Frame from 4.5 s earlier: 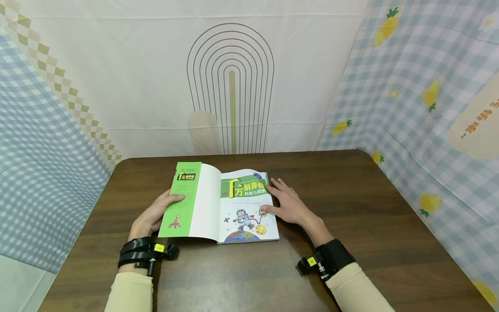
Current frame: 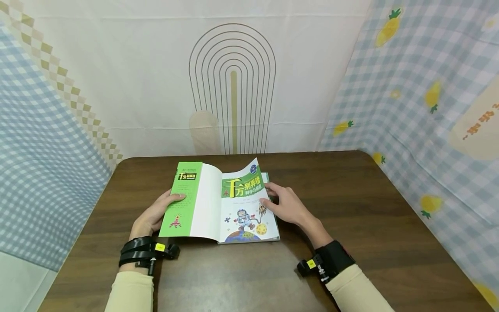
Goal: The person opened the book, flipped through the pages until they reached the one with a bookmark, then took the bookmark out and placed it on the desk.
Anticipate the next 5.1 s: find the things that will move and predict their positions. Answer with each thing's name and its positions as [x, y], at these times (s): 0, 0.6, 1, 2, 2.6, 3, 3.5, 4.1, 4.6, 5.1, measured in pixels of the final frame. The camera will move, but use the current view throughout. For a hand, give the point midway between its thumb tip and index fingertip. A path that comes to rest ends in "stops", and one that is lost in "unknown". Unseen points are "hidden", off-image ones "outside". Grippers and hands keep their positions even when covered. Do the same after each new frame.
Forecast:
right hand: [263, 192] [258, 190] [255, 189] [244, 190] [240, 192] [233, 195] [212, 202] [201, 220] stops

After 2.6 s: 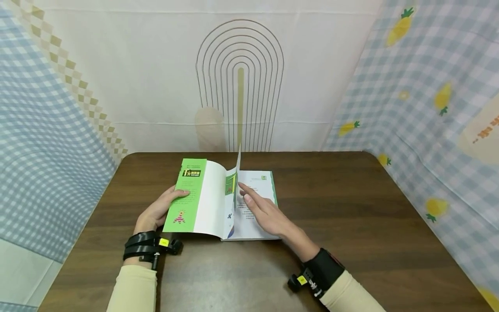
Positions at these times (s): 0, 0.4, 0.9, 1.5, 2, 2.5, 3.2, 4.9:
right hand: [244, 190] [237, 193] [216, 200] [205, 217] stops

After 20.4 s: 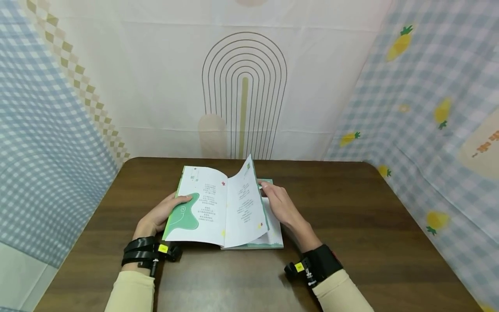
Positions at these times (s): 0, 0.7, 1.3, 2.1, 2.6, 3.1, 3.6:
right hand: [261, 181] [255, 183] [252, 185] [240, 191] [231, 197] [223, 206] [215, 218]

